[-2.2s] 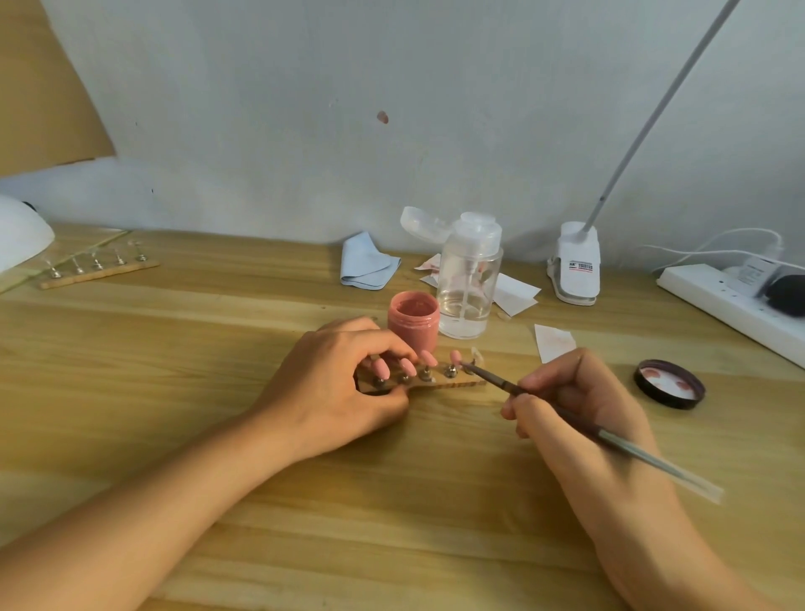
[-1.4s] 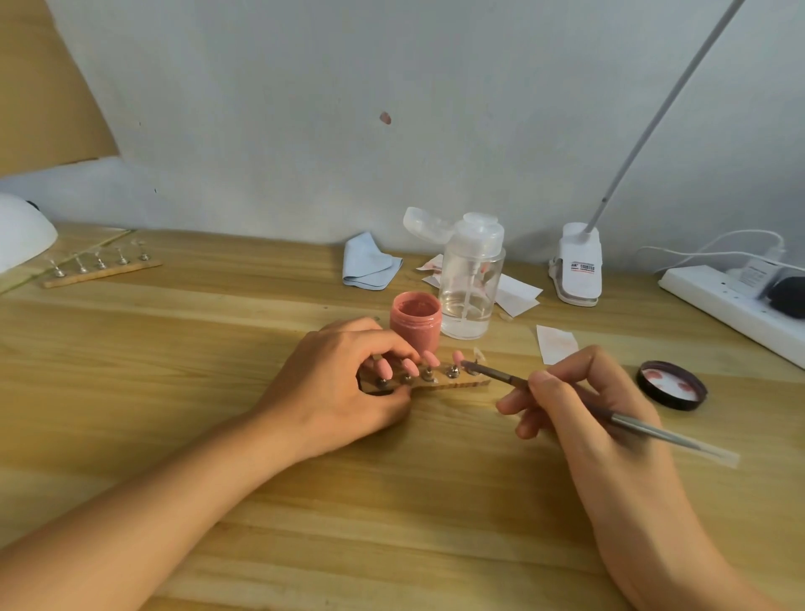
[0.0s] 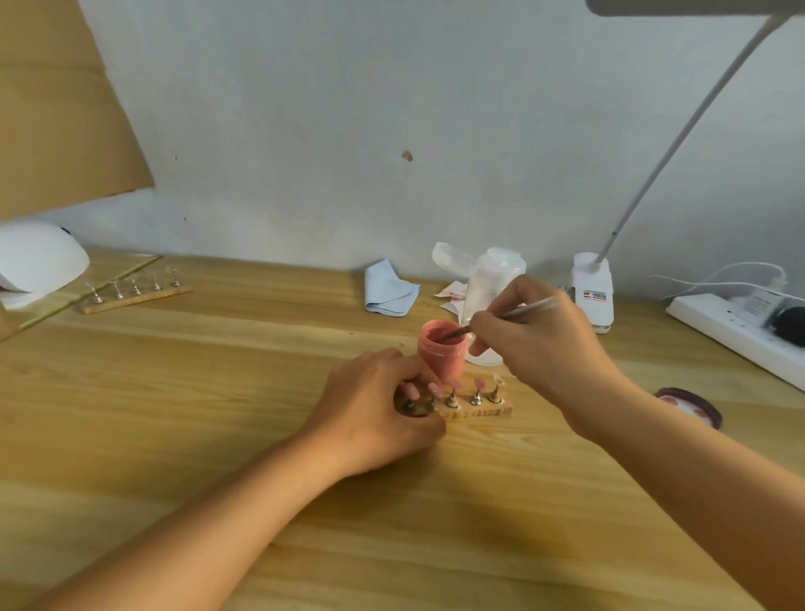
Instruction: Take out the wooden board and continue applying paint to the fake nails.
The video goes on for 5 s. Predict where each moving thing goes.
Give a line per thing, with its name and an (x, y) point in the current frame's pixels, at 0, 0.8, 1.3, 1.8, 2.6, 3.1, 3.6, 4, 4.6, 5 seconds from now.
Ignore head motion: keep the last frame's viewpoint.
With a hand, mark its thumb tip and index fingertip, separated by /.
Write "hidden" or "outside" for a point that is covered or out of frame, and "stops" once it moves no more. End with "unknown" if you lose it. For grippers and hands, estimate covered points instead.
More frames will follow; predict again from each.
thin nail brush: (501, 317) (625, 458) (624, 459) (625, 447) (647, 448) (629, 455) (573, 362) (484, 310) (647, 440) (627, 446)
right hand: (477, 315)/(486, 321) (538, 426)/(551, 424) (541, 428)/(551, 426) (555, 405)/(563, 420) (572, 405)/(577, 423) (554, 411)/(563, 426) (530, 352)/(529, 341) (452, 319)/(462, 321) (577, 402)/(574, 404) (554, 412)/(561, 414)

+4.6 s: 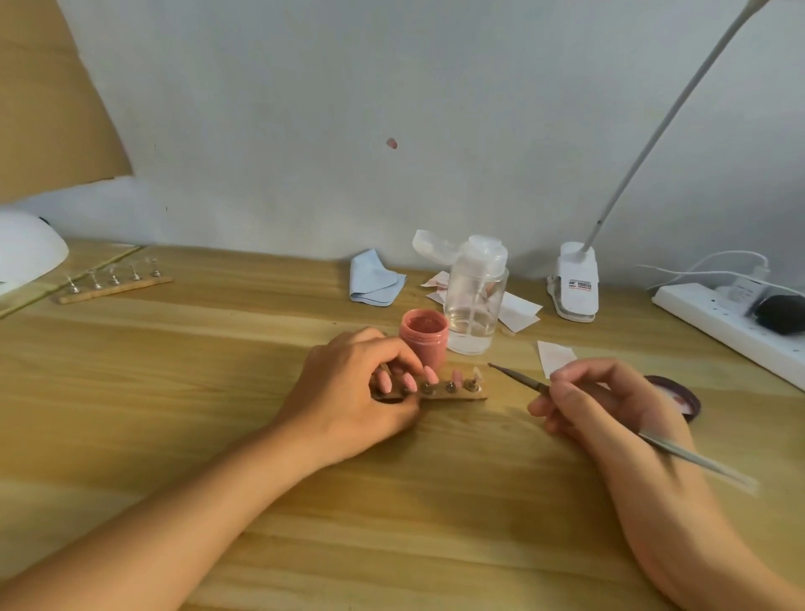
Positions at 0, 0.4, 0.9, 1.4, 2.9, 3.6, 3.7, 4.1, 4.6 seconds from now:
thin nail brush: (620, 426) (601, 432) (614, 437) (605, 435) (603, 435) (603, 432) (607, 432) (617, 435) (657, 456)
left hand: (409, 405)/(429, 384) (411, 403)/(433, 384) (412, 403)/(434, 384) (414, 402)/(434, 385) (412, 406)/(434, 385) (414, 404)/(434, 385) (414, 403)/(433, 386) (412, 404)/(432, 385) (419, 391)/(438, 372)
right hand: (553, 389)/(550, 391) (531, 399)/(537, 401) (537, 398)/(544, 405) (533, 395)/(541, 403) (537, 395)/(541, 403) (539, 390)/(542, 399) (542, 389)/(544, 401) (547, 391)/(554, 403) (579, 393)/(588, 413)

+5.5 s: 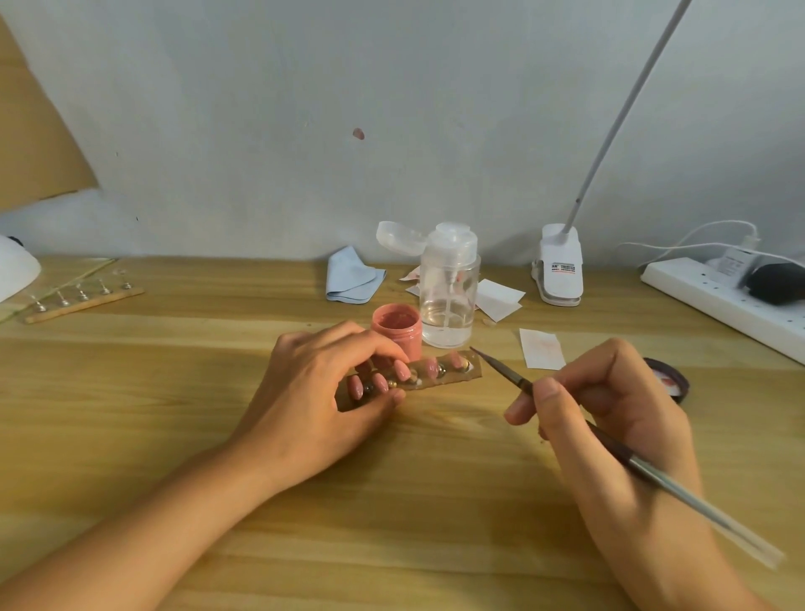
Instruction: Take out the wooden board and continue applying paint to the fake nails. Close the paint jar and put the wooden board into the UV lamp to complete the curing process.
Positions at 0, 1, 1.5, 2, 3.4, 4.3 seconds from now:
wooden board with pink fake nails: (411, 379) (412, 382) (413, 382) (422, 400) hidden hidden
thin nail brush: (621, 452) (594, 476) (583, 472) (610, 441) (551, 317) (698, 278)
pink paint jar: (396, 330) (396, 330) (396, 330) (396, 330) (428, 376) (513, 334)
black jar lid: (667, 379) (667, 379) (667, 379) (667, 379) (487, 345) (600, 259)
left hand: (404, 393)/(410, 370) (403, 396)/(413, 375) (401, 396)/(415, 375) (414, 408)/(410, 370) (472, 437)/(463, 354) (611, 369)/(560, 304)
right hand: (538, 387)/(546, 406) (508, 422)/(521, 422) (498, 424)/(513, 426) (559, 360)/(535, 355) (459, 404)/(470, 293) (569, 281)/(549, 294)

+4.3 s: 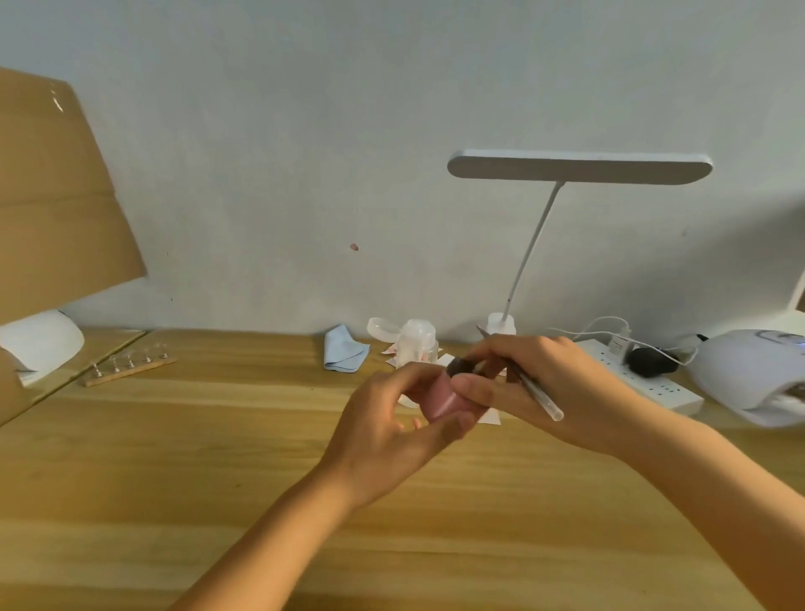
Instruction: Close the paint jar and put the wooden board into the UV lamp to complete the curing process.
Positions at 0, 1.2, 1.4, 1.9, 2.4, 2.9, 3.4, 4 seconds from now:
wooden board with pink fake nails: hidden (398, 448) (399, 447) (567, 456) outside outside stops
thin nail brush: (519, 374) (456, 395) stops
pink paint jar: (445, 399) (355, 403) stops
black jar lid: (463, 370) (354, 380) stops
left hand: (478, 417)/(465, 384) (326, 426)/(331, 398) (315, 452)/(329, 435) (438, 430)/(434, 439) (800, 449)/(782, 469) (801, 452)/(767, 459) (798, 453)/(776, 466) (798, 454)/(767, 461)
right hand: (456, 377)/(461, 378) (467, 398)/(435, 370) (445, 443)/(424, 412) (606, 478)/(610, 469) outside (797, 398)/outside outside/(795, 331) outside

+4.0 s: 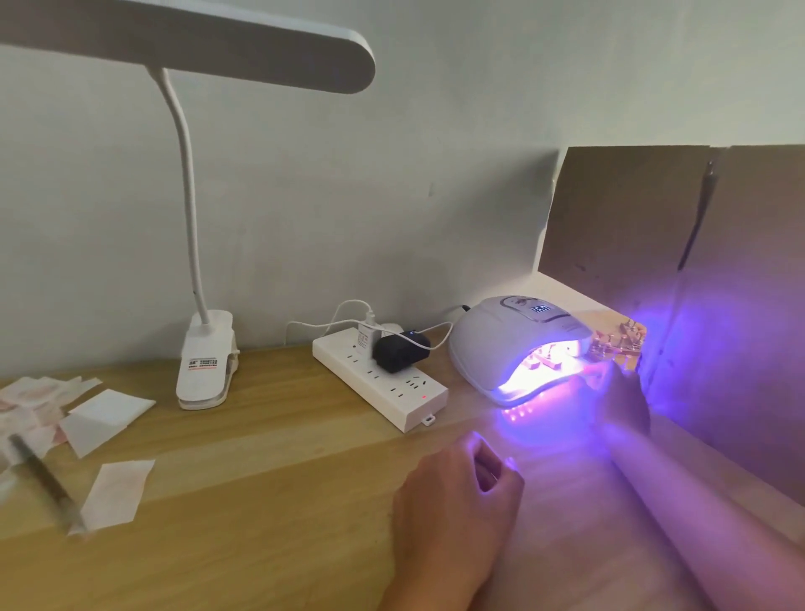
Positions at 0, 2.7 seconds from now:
left hand: (518, 455)/(493, 468) (491, 426)/(511, 448)
right hand: (583, 378)/(588, 374) (600, 390)/(597, 393)

